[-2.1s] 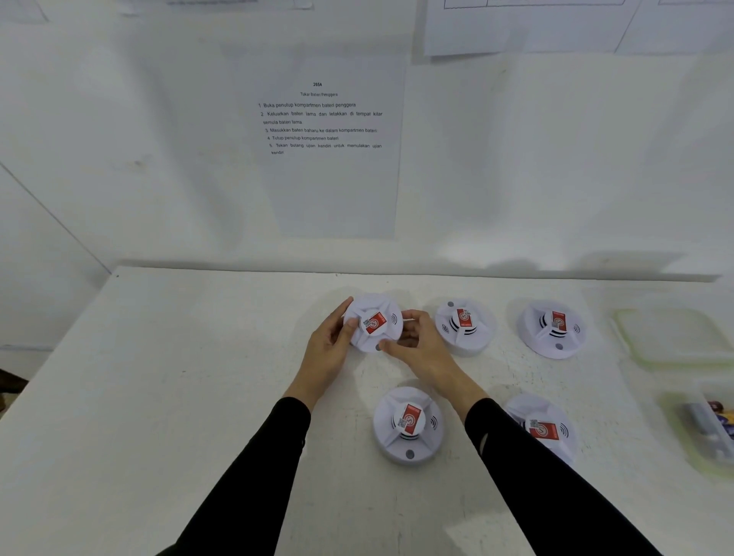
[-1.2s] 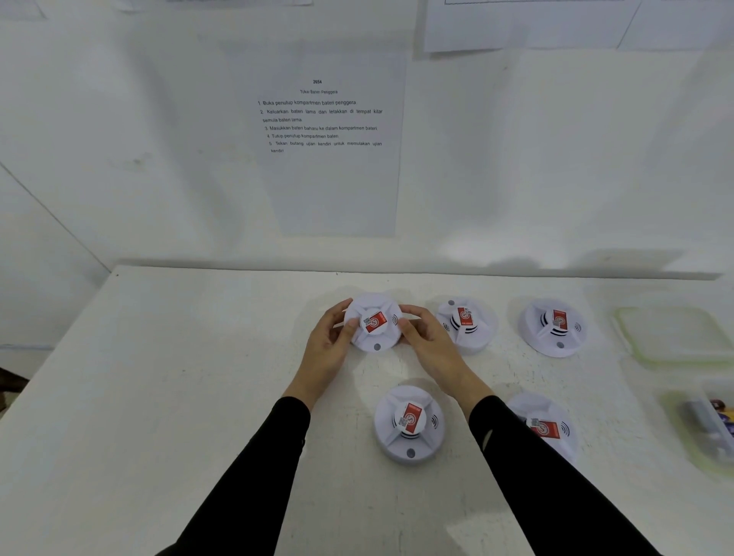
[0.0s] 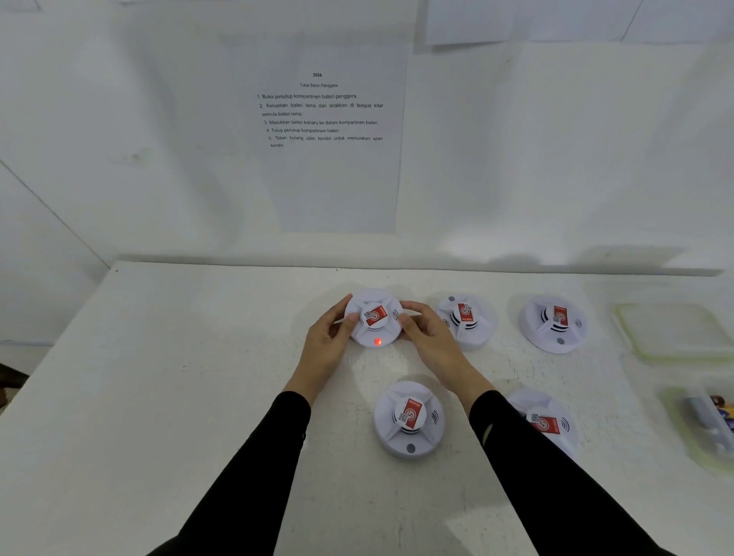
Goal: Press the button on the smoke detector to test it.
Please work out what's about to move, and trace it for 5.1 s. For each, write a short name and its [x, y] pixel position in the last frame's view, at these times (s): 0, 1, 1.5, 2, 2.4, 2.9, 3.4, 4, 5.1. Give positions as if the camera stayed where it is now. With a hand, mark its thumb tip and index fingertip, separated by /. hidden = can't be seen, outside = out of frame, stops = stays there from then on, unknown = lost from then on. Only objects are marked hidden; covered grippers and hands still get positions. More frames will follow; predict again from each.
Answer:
left hand: [355, 313]/[355, 296] [337, 318]/[339, 297] [446, 298]/[442, 284] [443, 305]/[446, 315] [463, 342]/[439, 317] [468, 344]/[436, 316] [468, 343]/[434, 313] [468, 341]/[435, 313] [441, 320]/[439, 299]
right hand: [400, 315]/[396, 305] [410, 317]/[405, 307] [451, 341]/[488, 320] [510, 340]/[510, 311] [500, 334]/[483, 305] [493, 325]/[482, 302] [494, 324]/[484, 303] [494, 323]/[484, 302] [497, 323]/[487, 308]

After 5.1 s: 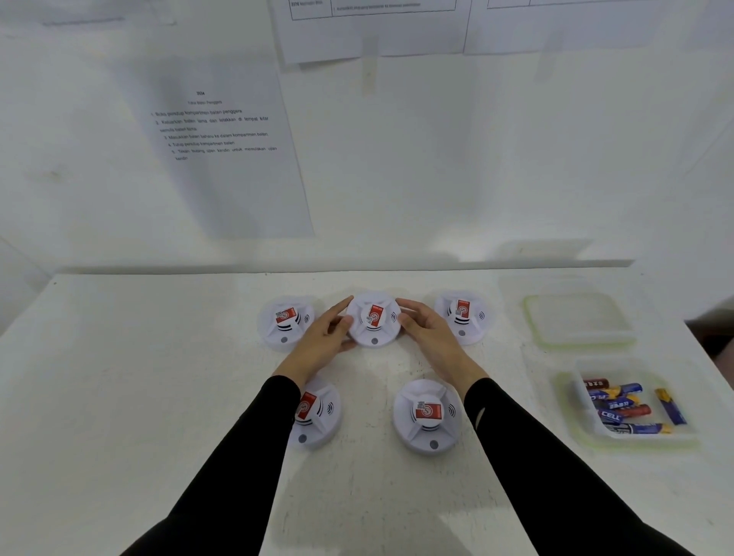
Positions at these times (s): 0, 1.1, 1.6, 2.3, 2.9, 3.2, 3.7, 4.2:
left hand: [349, 317]/[352, 298] [350, 317]/[351, 300] [345, 311]/[346, 305] [457, 325]/[445, 305] [464, 332]/[439, 301] stops
right hand: [401, 317]/[395, 305] [400, 317]/[394, 304] [424, 320]/[406, 300] [493, 319]/[483, 308] [487, 323]/[487, 307] stops

